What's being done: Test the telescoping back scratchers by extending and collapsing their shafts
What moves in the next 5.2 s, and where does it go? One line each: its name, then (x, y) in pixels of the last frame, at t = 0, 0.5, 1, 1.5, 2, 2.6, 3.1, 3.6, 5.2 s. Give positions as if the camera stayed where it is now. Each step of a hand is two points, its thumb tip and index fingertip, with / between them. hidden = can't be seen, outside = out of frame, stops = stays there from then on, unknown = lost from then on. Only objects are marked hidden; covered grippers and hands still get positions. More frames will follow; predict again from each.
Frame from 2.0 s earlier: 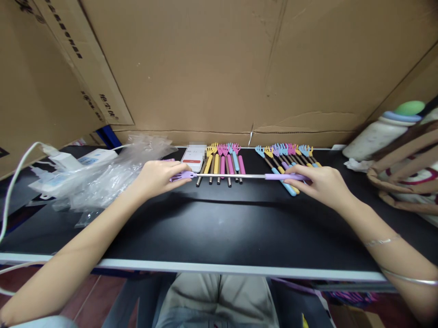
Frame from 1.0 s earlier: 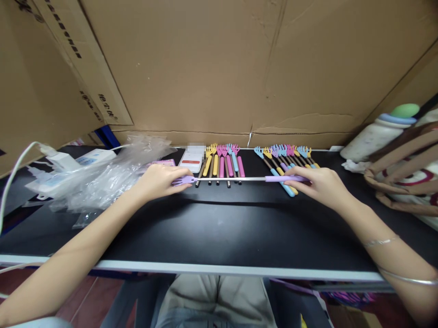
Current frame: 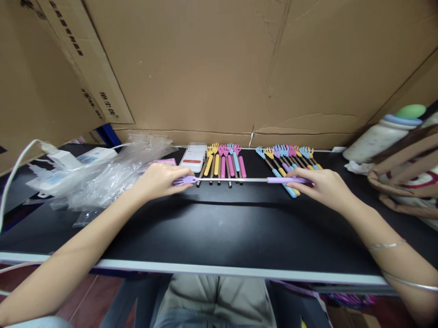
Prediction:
purple telescoping back scratcher: (238, 180) (239, 181) (236, 178) (238, 176) (240, 185) (242, 185) (238, 183) (236, 186) (242, 168)
left hand: (190, 182)/(189, 178) (190, 183)/(189, 178) (191, 180)/(189, 177) (194, 178)/(192, 175) (207, 187)/(204, 184) (204, 190)/(207, 183) (200, 189)/(202, 181) (198, 191)/(201, 184) (165, 172)/(170, 169)
right hand: (287, 184)/(288, 180) (287, 184)/(287, 181) (286, 182)/(283, 178) (286, 180)/(280, 177) (273, 190)/(268, 185) (277, 188)/(278, 182) (277, 187)/(279, 183) (277, 190)/(278, 188) (334, 167)/(345, 182)

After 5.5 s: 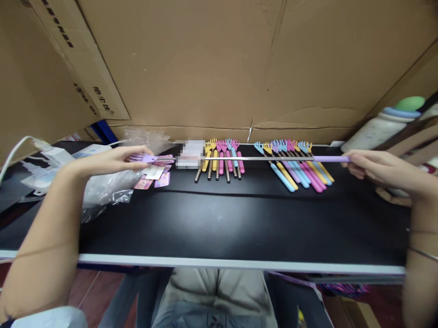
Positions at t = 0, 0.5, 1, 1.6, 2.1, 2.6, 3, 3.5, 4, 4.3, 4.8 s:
purple telescoping back scratcher: (241, 159) (244, 157) (246, 154) (252, 146) (233, 149) (209, 163) (222, 175) (229, 163) (245, 160) (251, 151) (243, 152)
left hand: (153, 165)/(154, 162) (139, 163)/(142, 159) (140, 161)/(142, 156) (152, 155)/(148, 152) (156, 149)/(155, 151) (188, 167)/(191, 164) (200, 175)/(199, 174) (185, 161)/(180, 165) (177, 162)/(175, 161) (153, 149)/(149, 148) (151, 149)/(148, 148)

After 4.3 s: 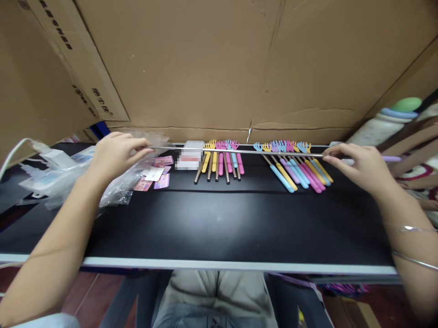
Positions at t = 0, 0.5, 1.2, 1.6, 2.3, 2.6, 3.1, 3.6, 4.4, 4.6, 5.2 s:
purple telescoping back scratcher: (250, 152) (243, 153) (241, 171) (237, 164) (245, 174) (239, 164) (237, 177) (240, 174) stops
left hand: (152, 150)/(148, 149) (150, 150)/(147, 149) (196, 171)/(190, 170) (183, 165)/(177, 162) (203, 175)/(196, 174) (189, 163)/(185, 161) (206, 177)/(197, 178) (208, 176)/(205, 171) (206, 179)/(209, 171) (206, 178)/(208, 169) (199, 176)/(202, 166)
right hand: (325, 158)/(324, 157) (322, 159)/(318, 159) (284, 173)/(282, 173) (297, 168)/(294, 167) (284, 175)/(281, 171) (293, 169)/(289, 165) (276, 177)/(272, 174) (277, 177)/(276, 173) (276, 181)/(271, 176) stops

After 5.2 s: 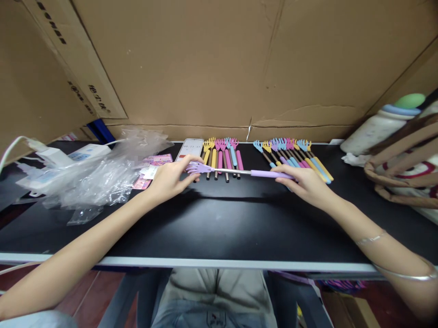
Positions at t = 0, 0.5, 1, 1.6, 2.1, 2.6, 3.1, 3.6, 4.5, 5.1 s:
purple telescoping back scratcher: (240, 171) (240, 175) (241, 178) (271, 130) (267, 151) (260, 160) (258, 161) (263, 160) stops
left hand: (198, 175)/(201, 164) (197, 175)/(200, 165) (201, 178)/(205, 168) (195, 175)/(197, 173) (195, 177)/(201, 174) (194, 175)/(203, 175) (194, 176)/(202, 176) (194, 178)/(202, 179) stops
right hand: (276, 179)/(270, 174) (275, 181)/(270, 181) (271, 185)/(268, 180) (299, 156)/(293, 157) (283, 164)/(282, 164) (273, 171)/(270, 165) (268, 174)/(267, 168) (270, 170)/(271, 165) (277, 168)/(275, 165) (277, 165)/(275, 162)

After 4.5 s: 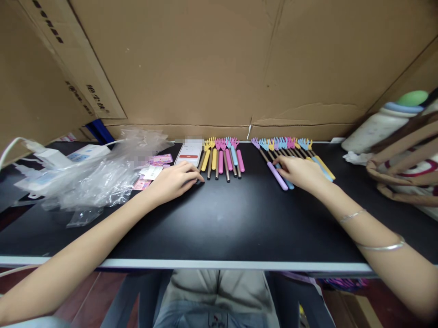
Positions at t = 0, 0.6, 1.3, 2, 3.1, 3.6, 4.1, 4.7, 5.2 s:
pink back scratcher head with metal shaft: (237, 158) (237, 158) (237, 158) (237, 158) (242, 159) (249, 161) stops
pink handle sleeve: (240, 160) (240, 160) (240, 160) (240, 160) (245, 160) (252, 164) (257, 164) (259, 163) (254, 161)
right hand: (278, 167)/(275, 165) (278, 164)/(276, 162) (256, 181)/(253, 183) (256, 182)/(252, 183) (242, 167)/(241, 165) (249, 166)/(250, 166) (254, 166)/(251, 164) (257, 167)/(251, 161) (258, 165)/(247, 165)

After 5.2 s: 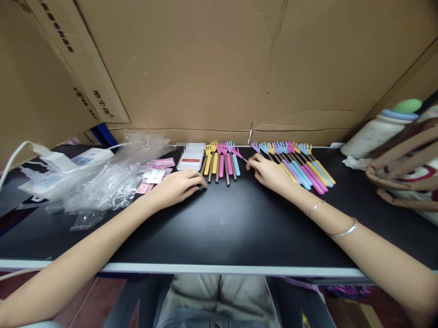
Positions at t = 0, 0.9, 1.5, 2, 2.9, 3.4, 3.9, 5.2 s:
pink back scratcher head with metal shaft: (250, 165) (235, 168) (242, 176) (222, 169) (214, 168) (214, 167) (215, 168) (218, 174)
pink handle sleeve: (255, 165) (240, 166) (245, 175) (261, 166) (274, 171) (264, 170) (265, 172) (263, 175)
left hand: (197, 186)/(204, 188) (201, 180)/(206, 183) (218, 169)/(221, 169) (203, 168)/(207, 166) (200, 168)/(200, 165) (200, 169)/(199, 166) (199, 169)/(199, 166) (203, 175)/(202, 173)
right hand: (259, 170)/(248, 169) (242, 168)/(244, 163) (240, 173)/(240, 167) (259, 160)/(248, 152) (268, 169)/(260, 168) (259, 173)/(254, 168) (259, 173)/(254, 168) (256, 176)/(253, 174)

